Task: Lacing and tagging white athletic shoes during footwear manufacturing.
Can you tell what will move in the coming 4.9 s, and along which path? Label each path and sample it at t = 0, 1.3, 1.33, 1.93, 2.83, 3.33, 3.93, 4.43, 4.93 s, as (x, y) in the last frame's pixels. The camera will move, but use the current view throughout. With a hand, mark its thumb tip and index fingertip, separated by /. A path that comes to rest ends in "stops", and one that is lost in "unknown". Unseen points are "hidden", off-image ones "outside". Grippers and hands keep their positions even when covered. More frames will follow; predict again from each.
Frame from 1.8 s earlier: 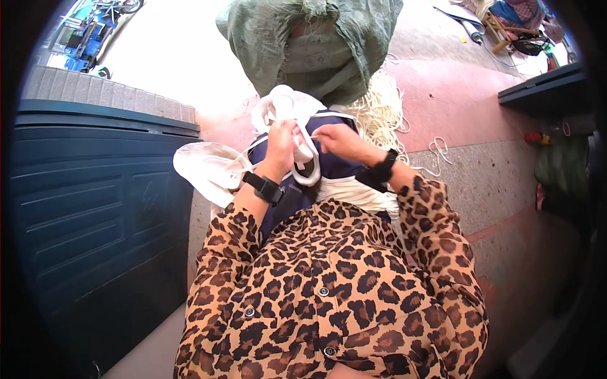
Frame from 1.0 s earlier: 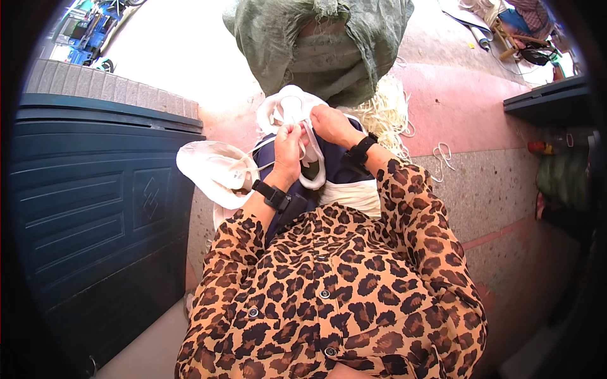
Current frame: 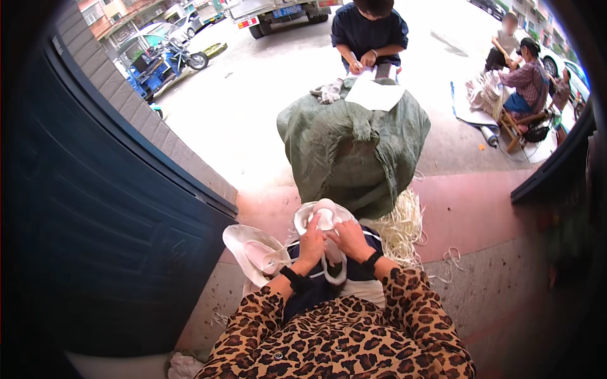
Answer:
flat white shoelace: (326, 233) (326, 254) (324, 255) (349, 245) (333, 228) (324, 220) (335, 230) stops
left hand: (319, 231)/(320, 218) (325, 282)/(319, 282) (323, 277)/(317, 278) (336, 212)/(320, 208) (316, 245)/(320, 244) (319, 224)/(318, 225) (322, 230)/(322, 223) (334, 236)/(324, 232) (324, 236)/(321, 227)
right hand: (333, 234)/(339, 232) (336, 258)/(329, 252) (333, 267)/(324, 263) (400, 267)/(396, 262) (361, 247)/(358, 253) (333, 221)/(333, 219) (338, 232)/(335, 240) (341, 234)/(334, 231) (338, 245)/(341, 243)

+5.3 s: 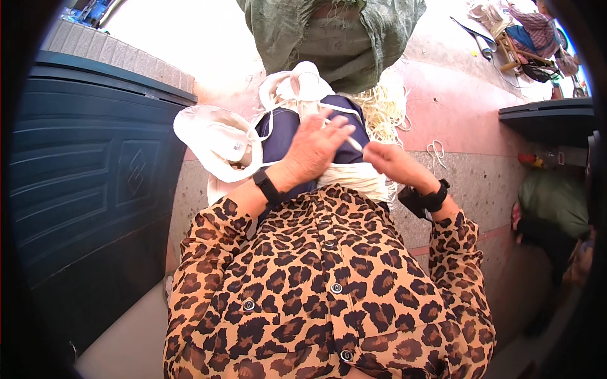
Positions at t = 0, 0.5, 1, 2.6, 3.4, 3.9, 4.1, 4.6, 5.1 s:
white athletic shoe: (309, 106) (313, 115) (313, 115) (313, 115) (310, 116) (311, 120) (314, 114) (310, 115) (309, 116)
flat white shoelace: (337, 128) (309, 111) (311, 111) (389, 94) (369, 85) (354, 83) (369, 97) (367, 103) (362, 108)
left hand: (333, 140)/(344, 125) (309, 124)/(308, 129) (300, 114)/(301, 110) (313, 98)/(317, 93) (318, 95)/(319, 91) (323, 104)/(322, 101) (324, 95)/(324, 90) (320, 91)/(321, 88) (313, 97)/(315, 93)
right hand: (365, 157)/(369, 162) (323, 112)/(312, 116) (319, 119)/(313, 120) unknown

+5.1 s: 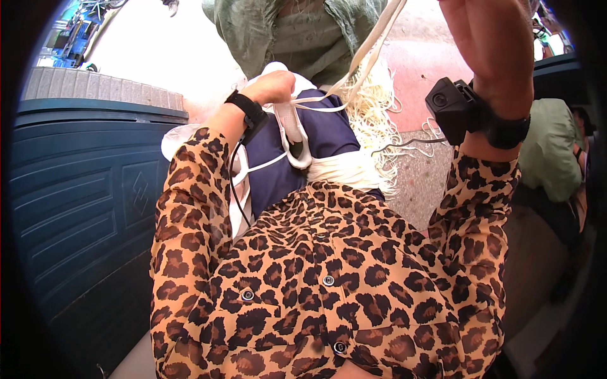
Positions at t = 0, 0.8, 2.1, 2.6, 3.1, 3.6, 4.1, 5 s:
flat white shoelace: (322, 97) (306, 98) hidden (312, 70) (284, 93) (294, 105) (288, 115) (292, 70)
left hand: (287, 94)/(290, 90) (257, 84)/(257, 88) (275, 66)/(265, 54) (282, 86)/(270, 82) (265, 108)/(264, 111) (276, 100)/(276, 100) (279, 86)/(272, 85) (276, 89)/(264, 89)

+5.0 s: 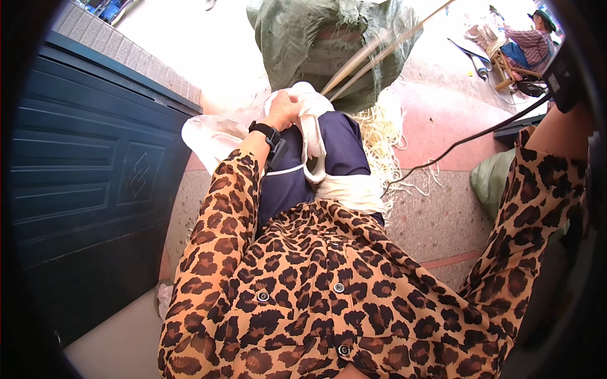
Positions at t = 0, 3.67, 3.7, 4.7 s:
flat white shoelace: (332, 89) (305, 113) (304, 114) (303, 119)
left hand: (304, 103)/(292, 100) (129, 135)/(127, 143) (144, 128)/(141, 135) (292, 128)/(289, 129)
right hand: (363, 39)/(346, 28) (469, 114)/(465, 107) (442, 115)/(438, 107) (323, 122)/(324, 121)

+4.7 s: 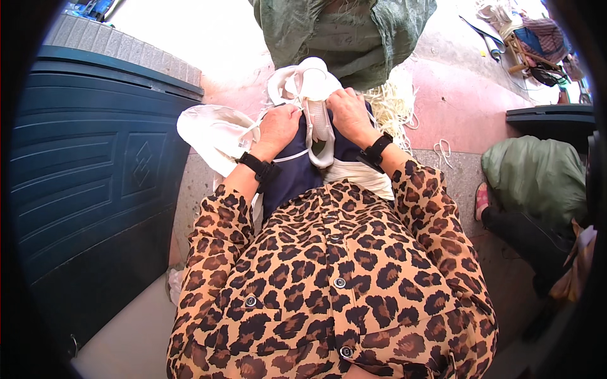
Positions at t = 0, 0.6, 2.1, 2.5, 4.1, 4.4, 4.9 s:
flat white shoelace: (309, 100) (322, 98) (328, 98) (326, 93) (360, 108) (322, 108) (327, 122)
left hand: (298, 111)/(295, 112) (309, 103)/(304, 105) (319, 101)/(315, 97) (321, 90)/(316, 88) (328, 78)/(324, 80) (296, 95)/(296, 86) (319, 106)/(326, 99)
right hand: (331, 104)/(332, 103) (333, 103)/(336, 105) (331, 108)/(331, 106) (329, 110)/(328, 109) (584, 151)/(573, 138) (362, 107)/(357, 108) (333, 133)/(341, 131)

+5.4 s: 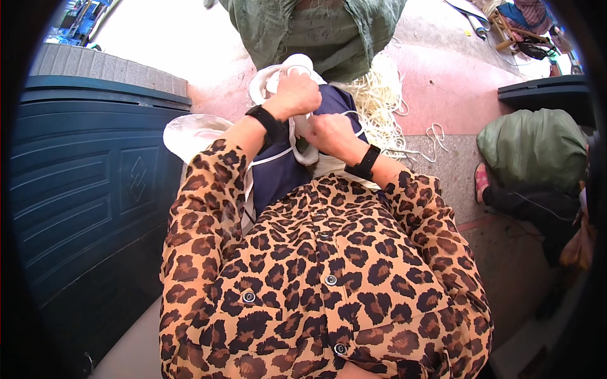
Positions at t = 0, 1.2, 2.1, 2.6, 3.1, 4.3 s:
flat white shoelace: (309, 114) (280, 101) (314, 96) (338, 93) (326, 73) (295, 106)
left hand: (313, 95)/(304, 94) (279, 101)/(276, 105) (284, 87)/(284, 85) (334, 96)/(343, 78) (304, 81)/(310, 82) (274, 118)/(279, 125)
right hand: (309, 130)/(317, 129) (290, 108)/(289, 106) unknown

